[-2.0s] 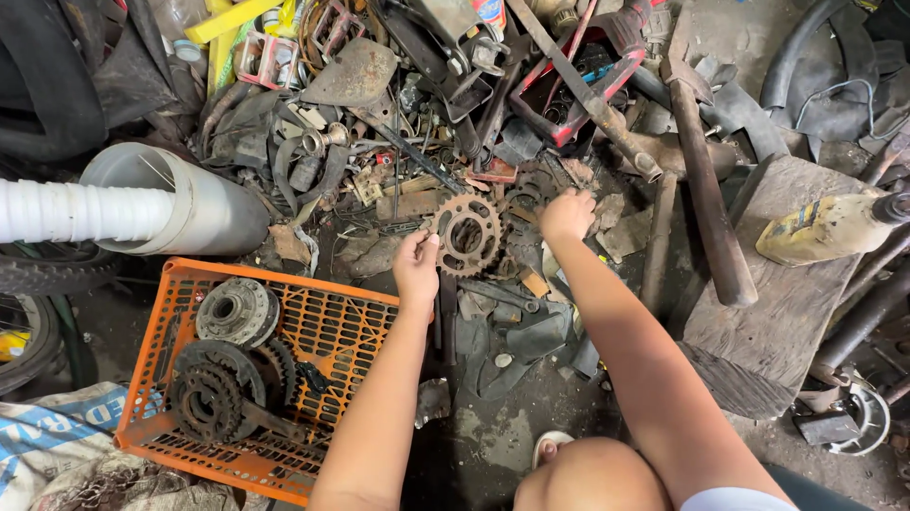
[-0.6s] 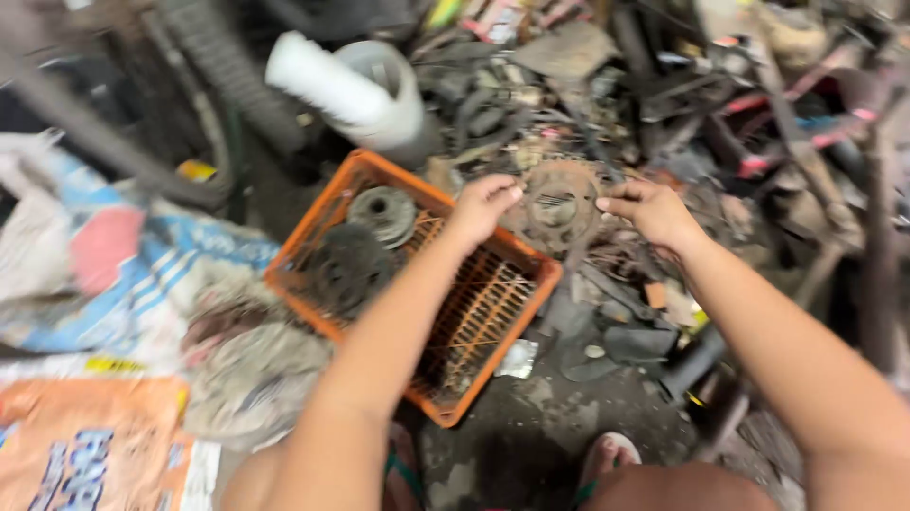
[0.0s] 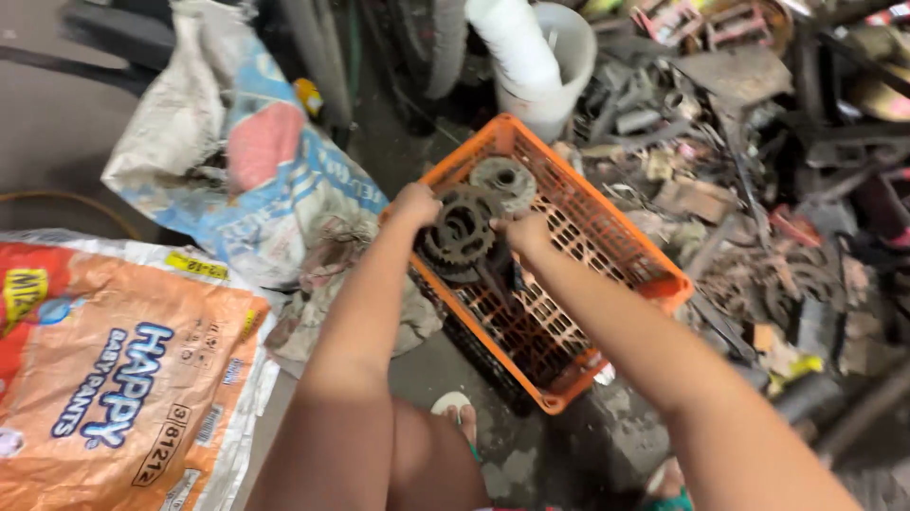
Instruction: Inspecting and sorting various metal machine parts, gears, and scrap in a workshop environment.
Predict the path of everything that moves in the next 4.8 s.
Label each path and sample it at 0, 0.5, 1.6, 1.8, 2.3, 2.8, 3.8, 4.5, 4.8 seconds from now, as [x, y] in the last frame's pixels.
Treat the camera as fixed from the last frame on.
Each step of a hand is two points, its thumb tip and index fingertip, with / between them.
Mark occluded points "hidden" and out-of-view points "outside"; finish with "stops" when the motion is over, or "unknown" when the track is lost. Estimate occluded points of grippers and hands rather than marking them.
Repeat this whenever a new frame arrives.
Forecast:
light rusty sprocket: [461, 227] [469, 235] [434, 228] [434, 228] [434, 228] [434, 228] hidden hidden hidden
dark slotted sprocket: hidden hidden [803, 304] [779, 308] [837, 304] [708, 225] [414, 222] [413, 225] [425, 221]
left hand: [439, 206]/[431, 204] [478, 197]/[470, 185] [752, 260]/[759, 237] [749, 260]/[755, 239] [743, 256]/[747, 237] [645, 227]/[643, 215] [377, 230]/[368, 222] [385, 247]/[384, 254] [401, 240]/[399, 226]
right hand: [492, 223]/[503, 229] [583, 220]/[578, 208] [829, 315]/[844, 321] [827, 312]/[838, 298] [847, 311]/[875, 314] [751, 219]/[768, 218] [445, 212]/[445, 208] [444, 226]/[439, 214] [458, 225]/[455, 210]

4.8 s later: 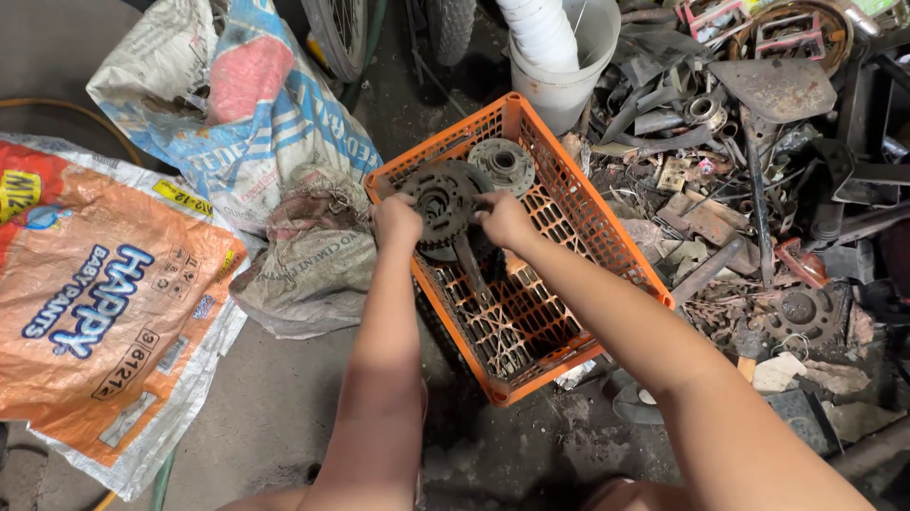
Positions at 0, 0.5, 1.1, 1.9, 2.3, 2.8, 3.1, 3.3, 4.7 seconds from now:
dark slotted sprocket: [439, 203] [428, 225] [428, 225] [428, 225] [428, 225] [428, 225] [428, 225] hidden hidden
brown sprocket with round holes: [799, 311] [799, 311] [799, 311] [797, 342] [859, 361] [878, 343] [740, 272] [611, 234] [431, 243]
left hand: [411, 219]/[412, 204] [655, 265]/[660, 243] [767, 344]/[805, 315] [767, 336]/[800, 311] [766, 335]/[787, 312] [817, 323]/[811, 301] [708, 247]/[706, 234] [601, 195]/[598, 187] [454, 236]/[460, 196]
right hand: [473, 214]/[472, 197] [730, 261]/[722, 253] [830, 374]/[824, 367] [829, 353]/[827, 377] [872, 361]/[901, 374] outside [780, 284]/[799, 272] [660, 234]/[671, 227] [458, 257]/[473, 264]

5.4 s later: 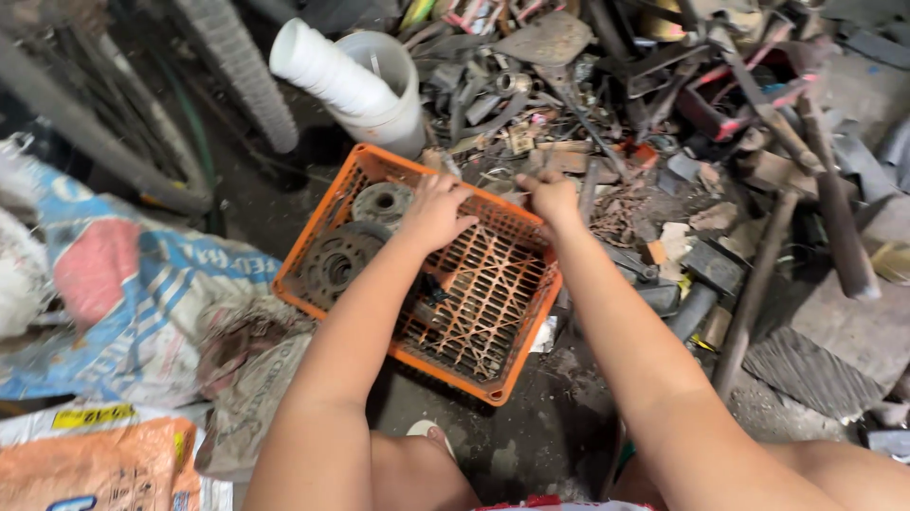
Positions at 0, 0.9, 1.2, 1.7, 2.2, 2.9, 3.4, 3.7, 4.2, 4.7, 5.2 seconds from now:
flat pointed metal bar: [587, 199] [587, 199] [580, 223] [583, 226] [621, 200] [656, 149] [632, 178] [635, 170] [859, 303] outside outside
left hand: [475, 222]/[469, 191] [548, 198]/[552, 181] [549, 203]/[555, 184] [551, 204]/[556, 186] [597, 239]/[576, 211] [598, 240]/[581, 226] [596, 240]/[576, 234] [593, 232]/[570, 224] [713, 329]/[695, 307] outside outside
right hand: [517, 176]/[523, 184] [571, 221]/[577, 229] [566, 223]/[569, 228] [571, 225]/[577, 232] [604, 213]/[610, 217] [613, 197]/[616, 192] [621, 263]/[616, 250] [633, 290]/[631, 276] outside outside outside

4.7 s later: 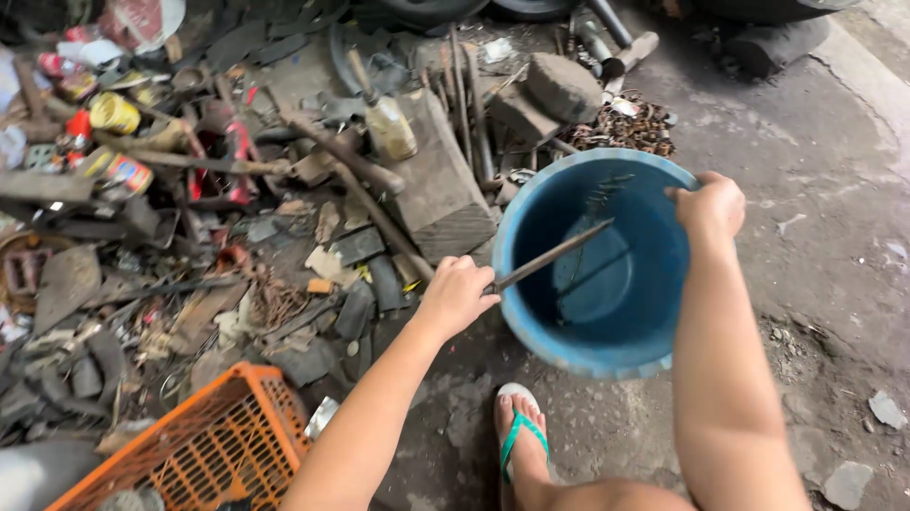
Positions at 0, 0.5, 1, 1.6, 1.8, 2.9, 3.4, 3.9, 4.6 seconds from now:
flat pointed metal bar: [547, 257] [598, 262] [580, 212] [598, 201] [585, 198] [634, 165] [633, 171] [656, 173] [656, 173]
blue plastic bucket: [597, 263] [681, 206] [692, 212] [692, 220] [688, 218] [740, 174] [740, 178] [604, 263] [604, 263]
left hand: [497, 299]/[486, 285] [554, 264]/[550, 269] [589, 221]/[586, 220] [590, 190]/[590, 191] [587, 180]/[593, 166] [627, 159]/[613, 142] [632, 165]/[599, 146] [584, 203]/[561, 186] [345, 309]/[333, 299]
right hand: [667, 196]/[697, 186] [750, 177]/[781, 172] [784, 225]/[799, 229] [591, 215]/[589, 185] [578, 199]/[576, 187] [628, 173]/[631, 147] [625, 189]/[628, 169] [695, 148]/[691, 118] [422, 234]/[410, 221]

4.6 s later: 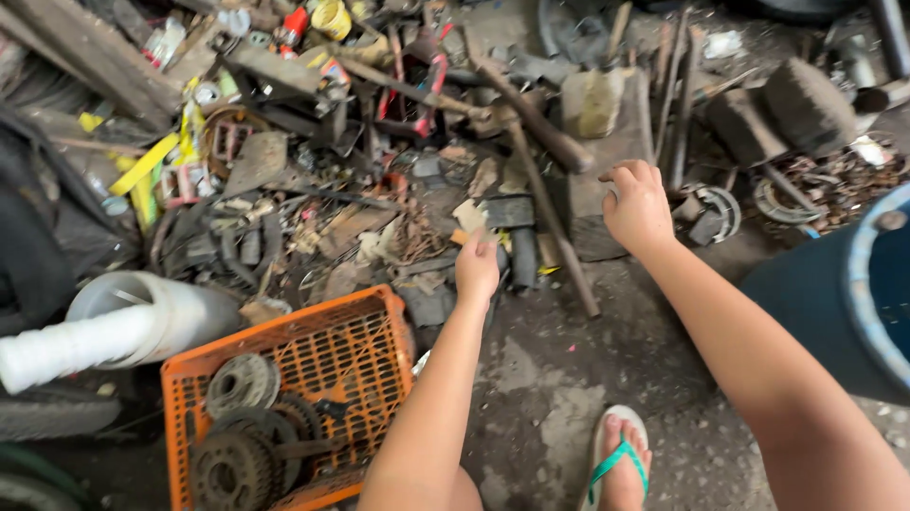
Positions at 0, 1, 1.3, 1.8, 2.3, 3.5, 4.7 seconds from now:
long flat lever with tube end: [415, 92] [415, 92] [438, 100] [415, 107] [619, 21] [828, 179] [848, 140]
left hand: [492, 240]/[481, 226] [421, 221]/[404, 200] [411, 232]/[397, 216] [450, 220]/[439, 203] [628, 166]/[660, 112] [757, 254]/[765, 225] [742, 245]/[756, 202]
right hand: [611, 194]/[605, 177] [491, 136]/[491, 129] [487, 138]/[487, 124] [451, 182]/[459, 177] [629, 145]/[636, 137] [849, 136]/[846, 149] [837, 122]/outside

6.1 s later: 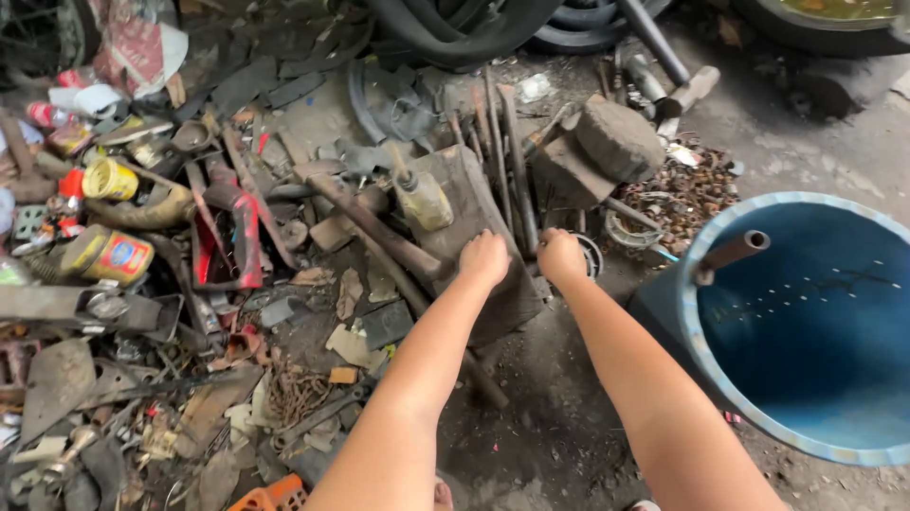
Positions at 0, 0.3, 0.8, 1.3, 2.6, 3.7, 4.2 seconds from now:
dirty yellowish plastic bottle: [424, 200] [424, 200] [517, 204] [639, 250] [645, 269] stops
heavy steel rod with chisel tip: [518, 168] [518, 168] [518, 168] [518, 168] [535, 170] [810, 121] outside
left hand: [509, 259]/[496, 248] [472, 232]/[456, 238] [502, 230]/[499, 208] [511, 247]/[510, 220] [513, 272]/[504, 230] [787, 192]/[788, 185] outside
right hand: [540, 248]/[541, 242] [477, 225]/[493, 179] [508, 223]/[540, 192] [621, 269]/[659, 254] [541, 218]/[549, 216] [805, 359]/[842, 318] [836, 287]/[854, 271]

